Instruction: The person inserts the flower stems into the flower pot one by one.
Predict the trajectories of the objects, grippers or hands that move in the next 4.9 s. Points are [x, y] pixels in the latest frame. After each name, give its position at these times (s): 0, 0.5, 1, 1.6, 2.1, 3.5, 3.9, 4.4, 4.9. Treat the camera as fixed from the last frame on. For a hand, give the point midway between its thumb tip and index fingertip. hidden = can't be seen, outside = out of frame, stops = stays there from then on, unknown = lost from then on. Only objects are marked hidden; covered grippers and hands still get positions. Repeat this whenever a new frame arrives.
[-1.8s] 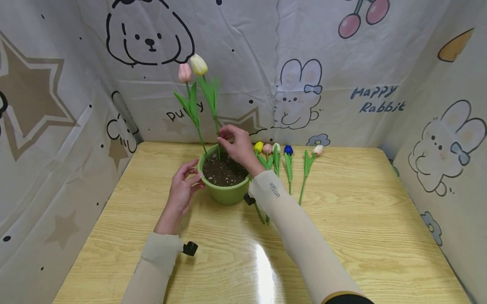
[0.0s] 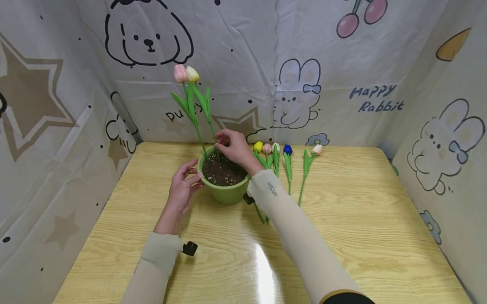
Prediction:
pinkish white artificial tulip: [305, 175] [305, 175] [305, 175] [305, 175] [305, 175] [307, 178] [310, 177] [312, 167] [310, 157]
right hand: [216, 141] [217, 140] [224, 133] [278, 139] [309, 168] [305, 180] [307, 178] [308, 170] [304, 161]

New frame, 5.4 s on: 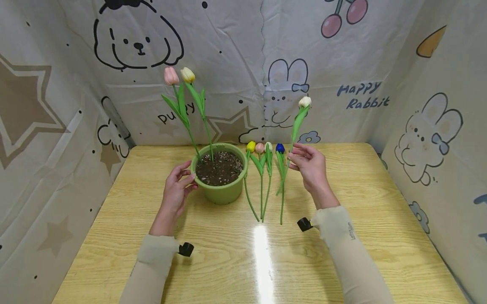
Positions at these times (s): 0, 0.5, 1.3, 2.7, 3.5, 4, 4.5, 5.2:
pinkish white artificial tulip: [293, 142] [283, 129] [255, 105] [236, 107] [230, 107] [223, 113] [225, 115] [220, 119]
right hand: [289, 150] [279, 140] [250, 119] [234, 123] [229, 124] [225, 132] [225, 135] [222, 140]

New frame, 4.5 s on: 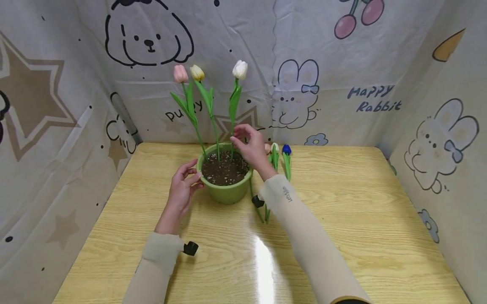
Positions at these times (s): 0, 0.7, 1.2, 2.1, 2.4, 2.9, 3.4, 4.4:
right hand: [232, 135] [230, 140] [230, 141] [230, 141] [230, 140] [233, 136] [257, 136] [294, 176]

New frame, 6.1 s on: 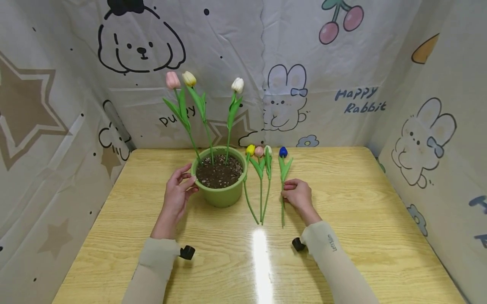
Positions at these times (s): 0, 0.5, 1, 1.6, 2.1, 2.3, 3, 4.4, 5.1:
blue artificial tulip: [283, 181] [286, 180] [285, 181] [288, 179] [288, 177] [288, 174] [289, 166] [288, 143] [277, 129]
right hand: [282, 187] [282, 187] [281, 188] [283, 187] [284, 183] [284, 182] [284, 176] [279, 157] [268, 146]

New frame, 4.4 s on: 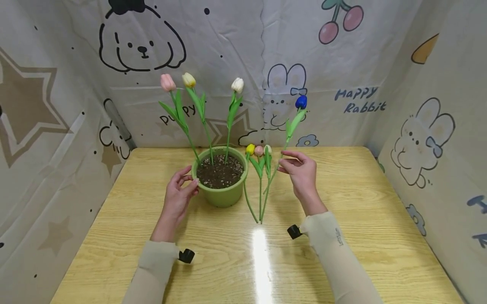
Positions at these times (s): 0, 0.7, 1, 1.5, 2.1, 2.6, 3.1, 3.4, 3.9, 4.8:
blue artificial tulip: [288, 142] [276, 128] [273, 122] [265, 116] [257, 119] [253, 120] [247, 123] [249, 119] [246, 122] [245, 123]
right hand: [279, 156] [268, 145] [264, 140] [255, 133] [250, 137] [246, 139] [242, 142] [245, 139] [241, 142] [239, 144]

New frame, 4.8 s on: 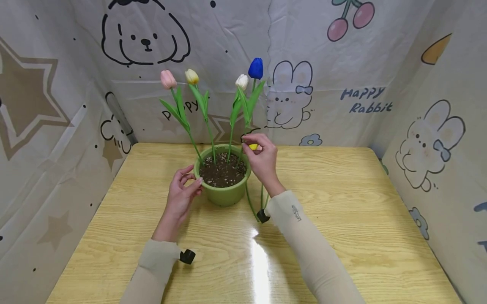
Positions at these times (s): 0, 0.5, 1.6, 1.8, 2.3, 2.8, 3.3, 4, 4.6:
blue artificial tulip: [249, 121] [253, 122] [250, 124] [252, 124] [251, 127] [251, 127] [247, 130] [246, 130] [243, 131]

